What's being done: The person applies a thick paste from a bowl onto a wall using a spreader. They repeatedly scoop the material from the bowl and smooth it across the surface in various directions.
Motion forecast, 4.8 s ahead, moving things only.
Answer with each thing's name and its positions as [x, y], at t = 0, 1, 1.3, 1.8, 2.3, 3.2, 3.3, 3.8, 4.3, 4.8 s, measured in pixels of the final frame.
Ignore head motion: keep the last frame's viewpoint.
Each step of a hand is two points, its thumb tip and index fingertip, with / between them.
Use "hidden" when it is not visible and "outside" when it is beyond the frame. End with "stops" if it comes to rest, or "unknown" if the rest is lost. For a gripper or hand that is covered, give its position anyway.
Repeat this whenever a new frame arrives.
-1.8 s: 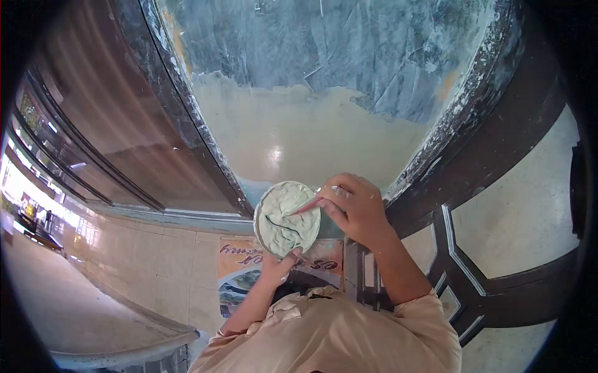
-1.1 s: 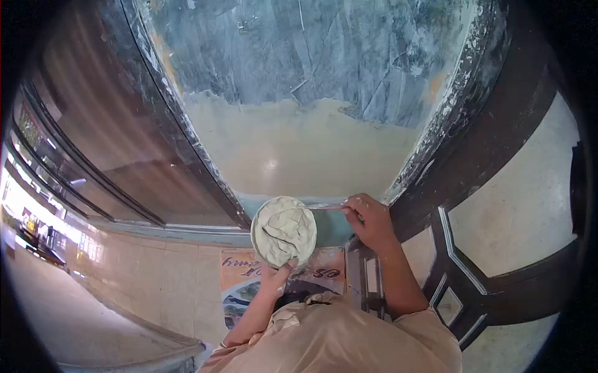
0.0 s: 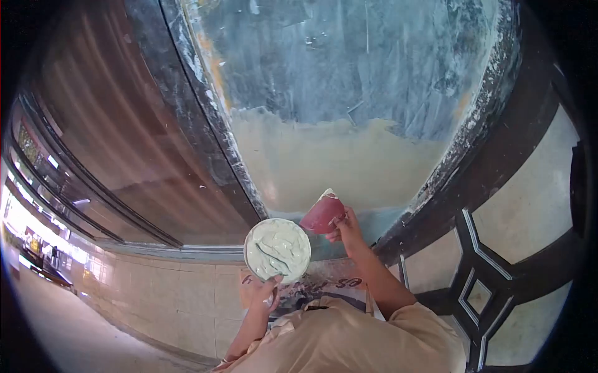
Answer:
round white bowl of paste: [278, 251] [250, 252] [247, 253] [248, 253] [254, 253] [284, 252] [282, 255] [304, 249] [309, 251] [323, 245]
red plastic spreader: [323, 214] [276, 173] [320, 167] [348, 158] [359, 169] [329, 157] [365, 170] [377, 204] [372, 157] [394, 156]
left hand: [281, 276]/[271, 258] [247, 275]/[242, 257] [244, 277]/[241, 258] [244, 276]/[241, 257] [251, 277]/[248, 256] [284, 277]/[276, 257] [282, 281]/[276, 263] [304, 274]/[297, 261] [310, 279]/[298, 261] [322, 271]/[312, 253]
right hand: [335, 217]/[336, 211] [291, 175]/[296, 172] [327, 172]/[332, 170] [353, 165]/[359, 162] [371, 175]/[374, 173] [344, 160]/[347, 160] [377, 175]/[376, 175] [387, 205]/[386, 201] [383, 166]/[376, 164] [405, 167]/[398, 167]

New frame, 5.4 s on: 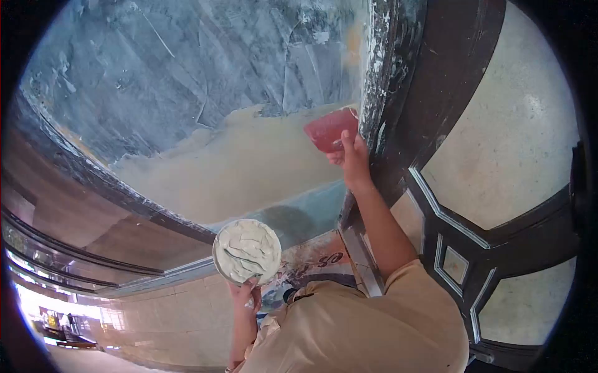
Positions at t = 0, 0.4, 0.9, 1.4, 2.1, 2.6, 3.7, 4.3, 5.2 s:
round white bowl of paste: [247, 253] [256, 248] [262, 249] [260, 253] [261, 255] [253, 244] [183, 248] [199, 236] [203, 240]
red plastic spreader: [333, 130] [330, 200] [324, 191] [307, 189] [315, 207] [313, 204] [216, 234] [204, 248] [177, 230]
left hand: [254, 280]/[239, 259] [261, 275]/[250, 259] [270, 277]/[253, 258] [268, 277]/[255, 260] [270, 279]/[257, 265] [263, 270]/[252, 256] [204, 263]/[198, 252] [198, 266]/[211, 256] [198, 267]/[209, 253]
right hand: [346, 133]/[340, 131] [336, 197]/[336, 199] [329, 191]/[329, 192] [311, 190]/[319, 186] [321, 204]/[324, 206] [322, 202]/[323, 200] [241, 254]/[221, 249] [221, 267]/[203, 261] [192, 236]/[180, 229]

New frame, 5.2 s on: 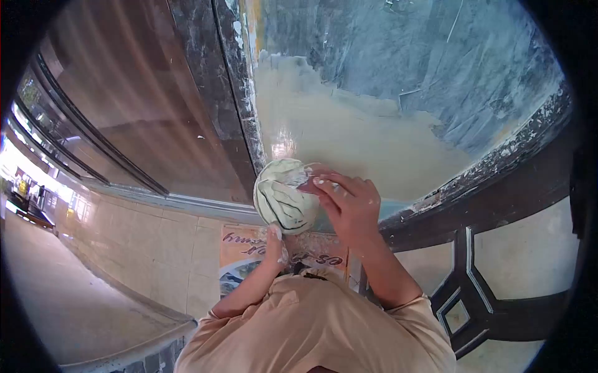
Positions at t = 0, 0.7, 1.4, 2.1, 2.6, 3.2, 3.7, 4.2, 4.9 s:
round white bowl of paste: [287, 196] [296, 197] [307, 208] [316, 208] [317, 212] [320, 218] [326, 224] [336, 230] [345, 239]
red plastic spreader: [310, 181] [359, 187] [423, 150] [439, 176] [427, 187] [411, 200] [409, 200] [405, 201] [374, 223]
left hand: [269, 223]/[282, 212] [261, 217]/[285, 195] [272, 223]/[290, 203] [281, 222]/[301, 203] [283, 225]/[298, 206] [286, 233]/[300, 209] [294, 238]/[307, 215] [307, 248]/[317, 225] [324, 262]/[327, 237]
right hand: [324, 197]/[320, 183] [378, 197]/[380, 190] [438, 153]/[439, 158] [450, 180]/[451, 181] [438, 192]/[434, 190] [421, 201]/[414, 202] [414, 205]/[410, 205] [411, 204]/[406, 205] [381, 227]/[380, 226]

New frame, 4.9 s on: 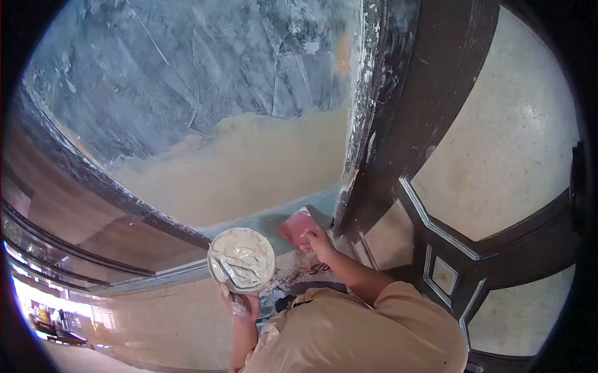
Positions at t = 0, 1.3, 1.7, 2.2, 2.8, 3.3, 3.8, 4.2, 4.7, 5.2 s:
round white bowl of paste: [241, 260] [233, 278] [240, 272] [247, 264] [240, 259] [215, 243] [186, 242] [174, 245] [162, 249] [163, 256]
red plastic spreader: [298, 227] [300, 197] [286, 206] [315, 217] [309, 230] [263, 206] [203, 200] [172, 201] [159, 216] [194, 229]
left hand: [220, 287]/[230, 264] [215, 302]/[224, 283] [219, 295]/[228, 276] [227, 286]/[235, 268] [220, 283]/[230, 264] [199, 272]/[208, 250] [179, 274]/[184, 255] [172, 278]/[181, 256] [154, 279]/[169, 255] [147, 280]/[163, 257]
right hand: [307, 226]/[307, 225] [307, 195]/[313, 193] [294, 204]/[299, 203] [324, 215]/[324, 217] [317, 231]/[319, 229] [283, 218]/[277, 208] [223, 223]/[215, 220] [186, 228]/[181, 227] [178, 234]/[158, 235] [211, 232]/[207, 225]

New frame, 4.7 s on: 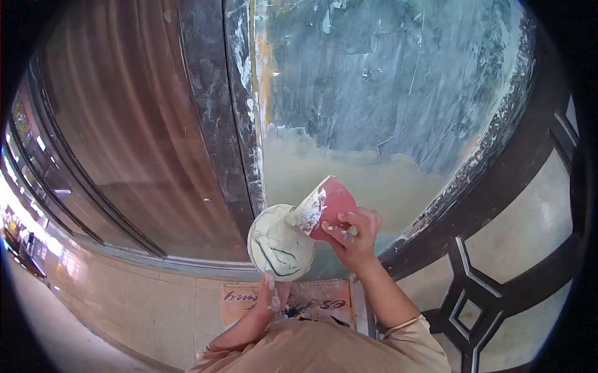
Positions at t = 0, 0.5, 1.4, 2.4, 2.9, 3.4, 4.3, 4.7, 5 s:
round white bowl of paste: [280, 242] [277, 250] [303, 248] [341, 241] [343, 242] stops
red plastic spreader: [324, 208] [328, 232] [396, 212] [400, 208] [399, 219] [399, 212] [386, 212] [402, 204] [410, 216]
left hand: [265, 273]/[276, 250] [250, 272]/[265, 250] [272, 262]/[289, 242] [319, 257]/[325, 239] stops
right hand: [331, 232]/[325, 227] [347, 240]/[349, 232] [406, 216]/[401, 213] [409, 213]/[403, 213] [404, 222]/[399, 224] [407, 216]/[400, 215] [395, 217]/[390, 216] [410, 207]/[404, 209] [416, 219]/[411, 219]

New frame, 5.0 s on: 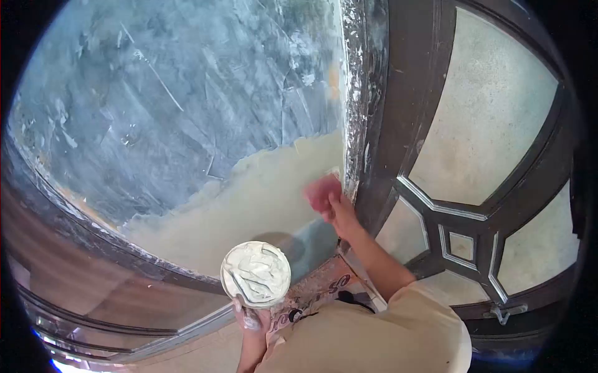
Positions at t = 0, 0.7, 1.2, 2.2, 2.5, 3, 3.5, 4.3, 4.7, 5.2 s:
round white bowl of paste: [255, 274] [275, 255] [281, 250] [273, 260] [278, 255] [284, 249] [282, 249] [245, 289] [211, 315] [196, 321]
red plastic spreader: [323, 192] [321, 148] [312, 179] [319, 191] [322, 153] [323, 151] [319, 185] [265, 250] [181, 259] [220, 232]
left hand: [232, 301]/[241, 278] [253, 280]/[258, 258] [259, 272]/[265, 255] [249, 284]/[257, 264] [253, 278]/[261, 259] [262, 272]/[268, 252] [261, 274]/[267, 253] [225, 315]/[235, 291] [199, 341]/[204, 318] [188, 342]/[192, 324]
right hand: [331, 193]/[328, 194] [332, 152]/[328, 152] [323, 181]/[319, 180] [333, 194]/[328, 199] [337, 159]/[331, 163] [340, 155]/[331, 157] [334, 185]/[330, 195] [274, 249]/[279, 244] [191, 257]/[193, 246] [231, 230]/[236, 219]

